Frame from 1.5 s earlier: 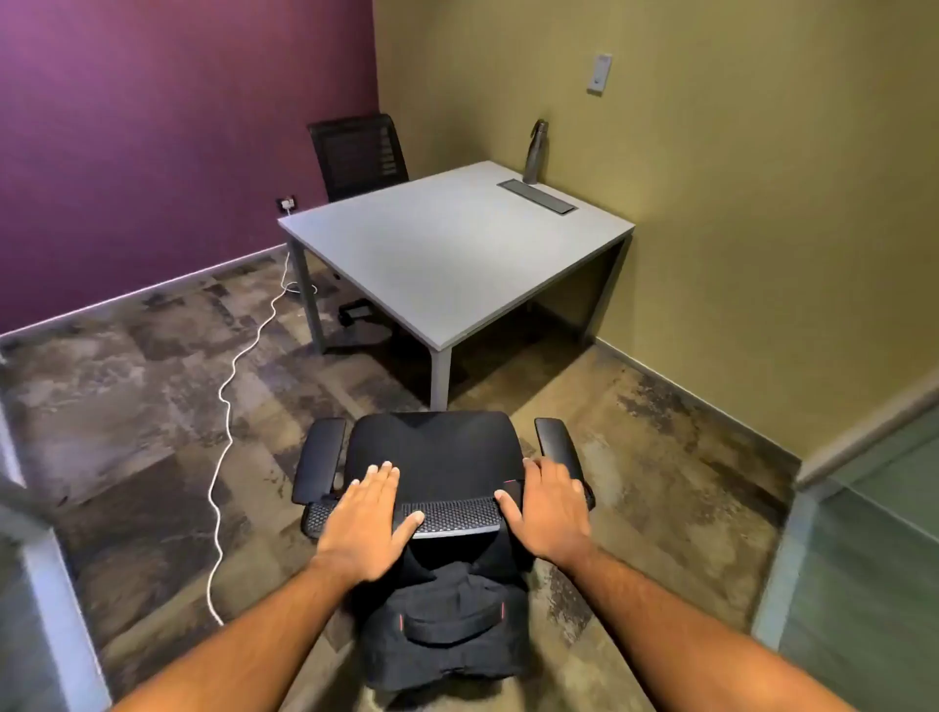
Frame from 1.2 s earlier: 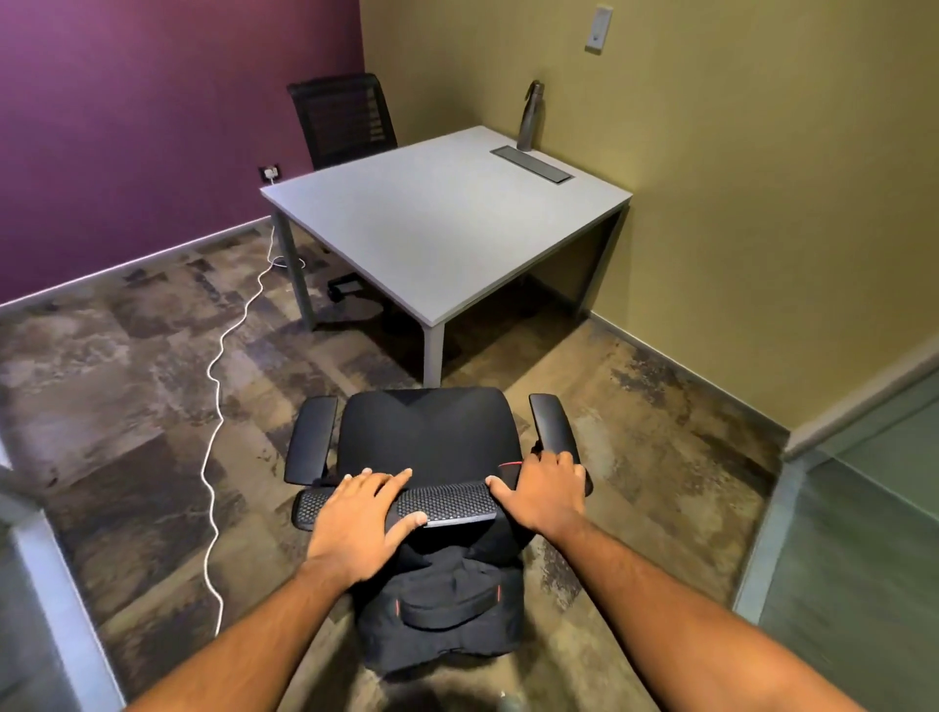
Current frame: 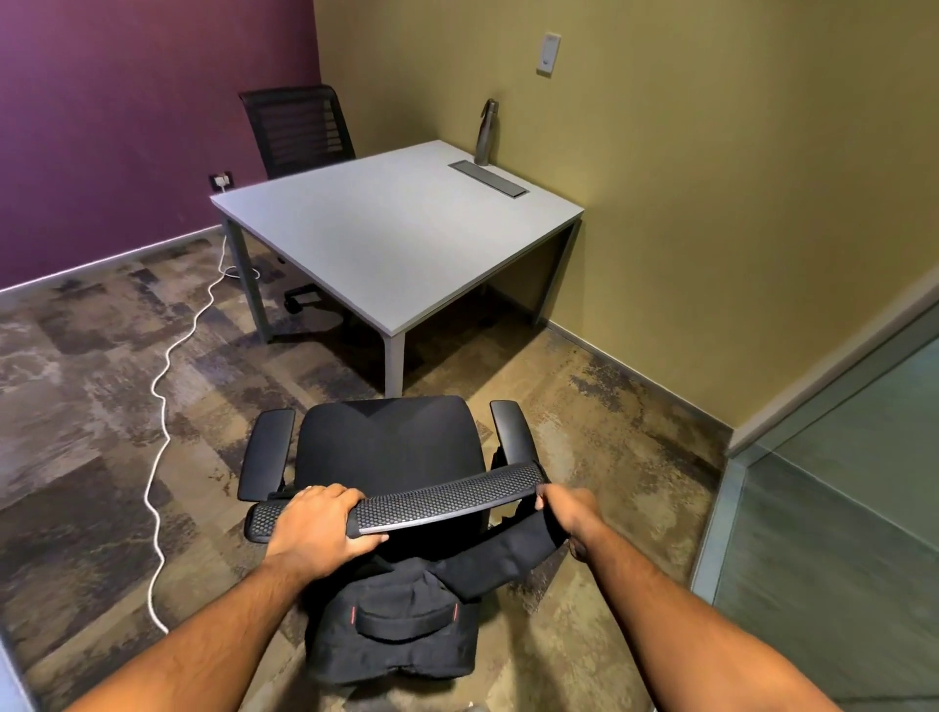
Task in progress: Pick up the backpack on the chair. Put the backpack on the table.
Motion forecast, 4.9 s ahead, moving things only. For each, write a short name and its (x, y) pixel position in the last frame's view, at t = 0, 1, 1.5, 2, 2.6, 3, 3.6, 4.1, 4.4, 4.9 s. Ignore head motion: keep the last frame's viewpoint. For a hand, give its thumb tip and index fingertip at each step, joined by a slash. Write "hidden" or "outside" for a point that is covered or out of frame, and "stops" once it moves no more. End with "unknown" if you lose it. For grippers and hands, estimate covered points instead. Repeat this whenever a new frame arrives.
black Lenovo backpack: (399, 617) (372, 631) (362, 644) (357, 658) (344, 703) (361, 710) (497, 652) (660, 591) (724, 539) (726, 417)
left hand: (389, 534)/(365, 496) (374, 538)/(360, 500) (375, 539)/(354, 500) (329, 527)/(288, 506) (246, 589)/(228, 595) (351, 620)/(360, 635) (511, 573)/(484, 582) (654, 530)/(627, 536) (699, 475)/(680, 486) (713, 374)/(700, 386)
right hand: (538, 506)/(551, 511) (397, 612)/(394, 613) (373, 620)/(384, 644) (353, 604)/(373, 624) (348, 636)/(370, 654) (371, 630)/(390, 651) (531, 597)/(525, 613) (657, 529)/(673, 559) (705, 477)/(724, 506) (719, 382)/(732, 403)

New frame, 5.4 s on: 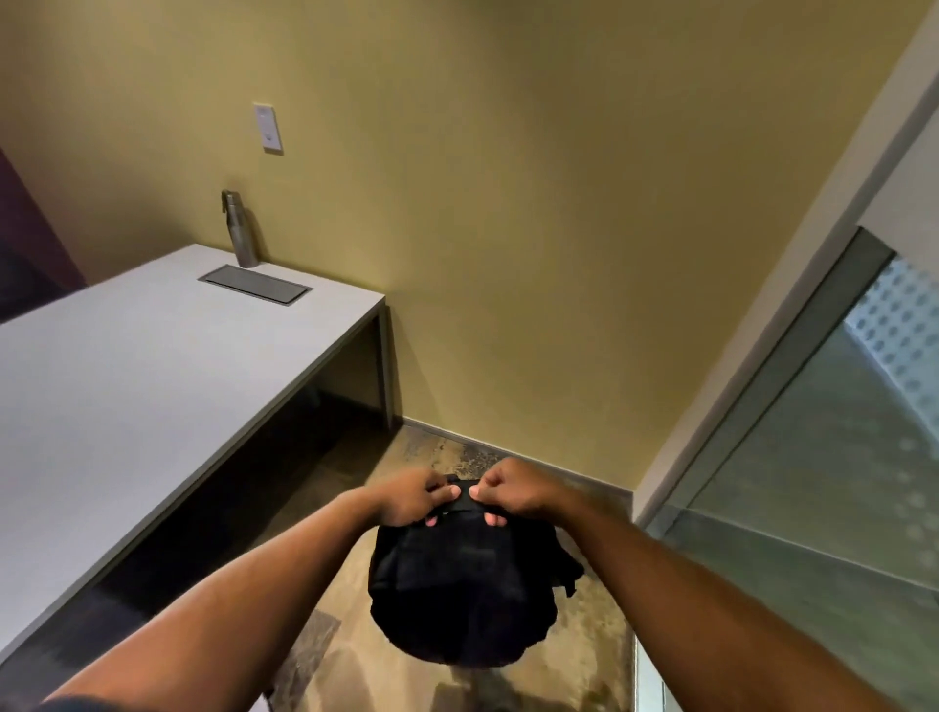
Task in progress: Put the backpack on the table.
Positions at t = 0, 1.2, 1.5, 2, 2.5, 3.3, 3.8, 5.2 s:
black Lenovo backpack: (464, 580) (370, 298) (340, 272) (299, 244) (293, 241) (304, 256) (309, 249) (307, 227)
left hand: (459, 488)/(439, 511) (339, 199)/(328, 217) (304, 165)/(296, 178) (270, 145)/(261, 159) (272, 145)/(269, 158) (247, 253)/(262, 283) (259, 242)/(264, 273) (281, 218)/(260, 209)
right hand: (469, 489)/(487, 521) (345, 203)/(361, 207) (309, 167)/(320, 174) (278, 154)/(285, 155) (281, 149)/(284, 150) (293, 173)/(305, 153) (297, 176)/(306, 150) (316, 187)/(319, 161)

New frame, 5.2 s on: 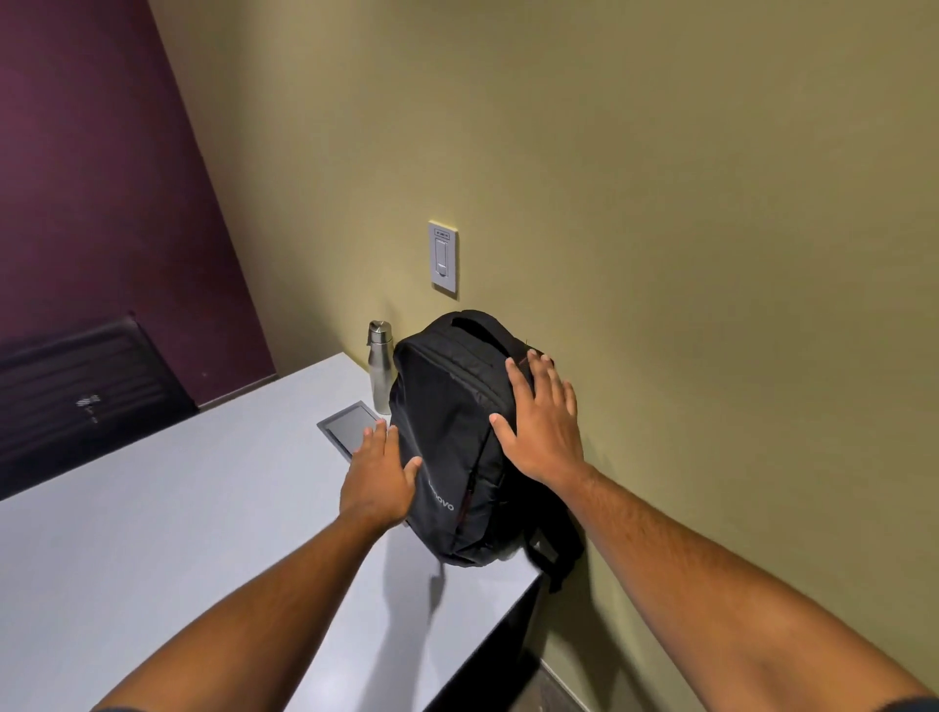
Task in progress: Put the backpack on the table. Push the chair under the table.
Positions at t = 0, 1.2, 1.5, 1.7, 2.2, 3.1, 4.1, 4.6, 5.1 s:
left hand: (418, 454)/(390, 422) outside outside unknown
right hand: (495, 411)/(515, 357) outside outside unknown

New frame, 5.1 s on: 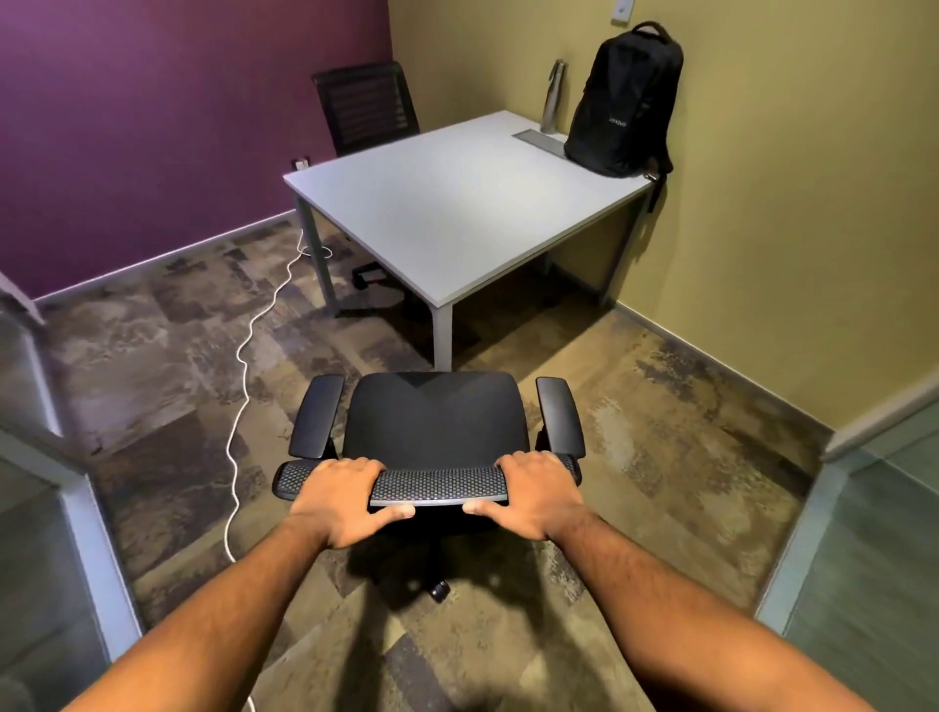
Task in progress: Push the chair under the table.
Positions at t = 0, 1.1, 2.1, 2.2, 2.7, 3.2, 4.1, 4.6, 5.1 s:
black mesh office chair: (434, 448) (419, 541) (490, 509) (506, 501) (596, 460) (651, 406) (714, 319) (736, 288) (712, 251)
left hand: (413, 507)/(385, 469) (382, 629)/(393, 544) (438, 562)/(454, 509) (455, 551)/(467, 500) (566, 513)/(546, 473) (652, 453)/(614, 427) (733, 353)/(684, 344) (765, 317)/(707, 324) (758, 269)/(701, 286)
right hand: (463, 503)/(503, 468) (430, 653)/(500, 603) (494, 596)/(553, 561) (510, 583)/(565, 550) (629, 526)/(653, 498) (706, 455)/(710, 434) (770, 347)/(755, 338) (795, 304)/(764, 297) (770, 258)/(735, 253)

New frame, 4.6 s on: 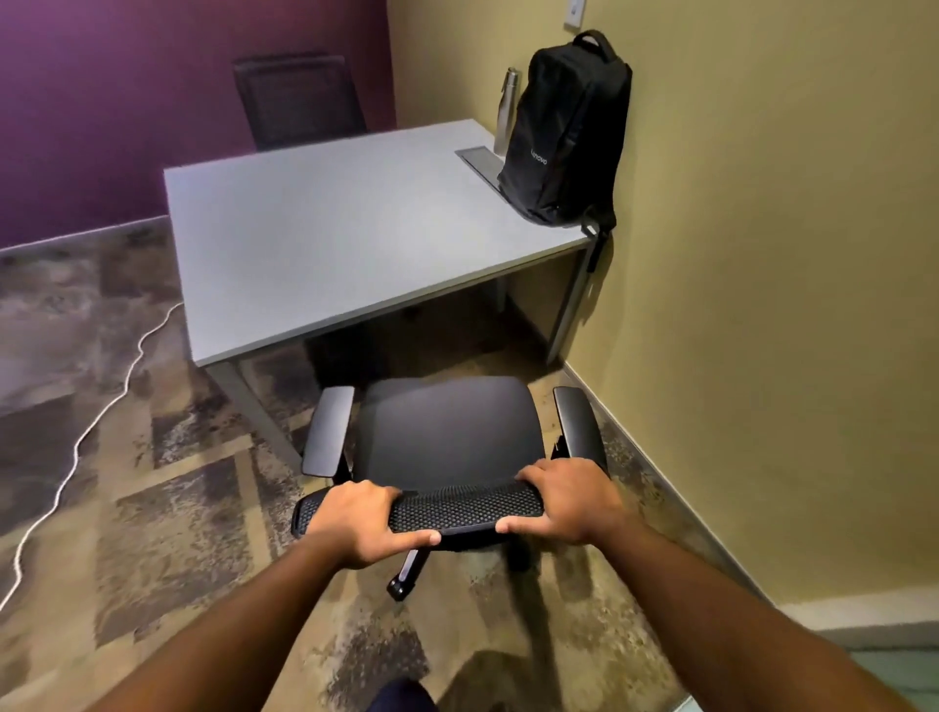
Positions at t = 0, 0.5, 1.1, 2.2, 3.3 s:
black mesh office chair: (449, 464) (471, 389) (501, 335) (474, 272) (459, 261)
left hand: (439, 535)/(403, 504) (496, 441)/(444, 435) (522, 362)/(469, 367) (482, 278)/(444, 293) (455, 265)/(421, 271)
right hand: (494, 524)/(518, 477) (534, 424)/(537, 388) (552, 344)/(542, 324) (505, 265)/(499, 257) (482, 251)/(483, 248)

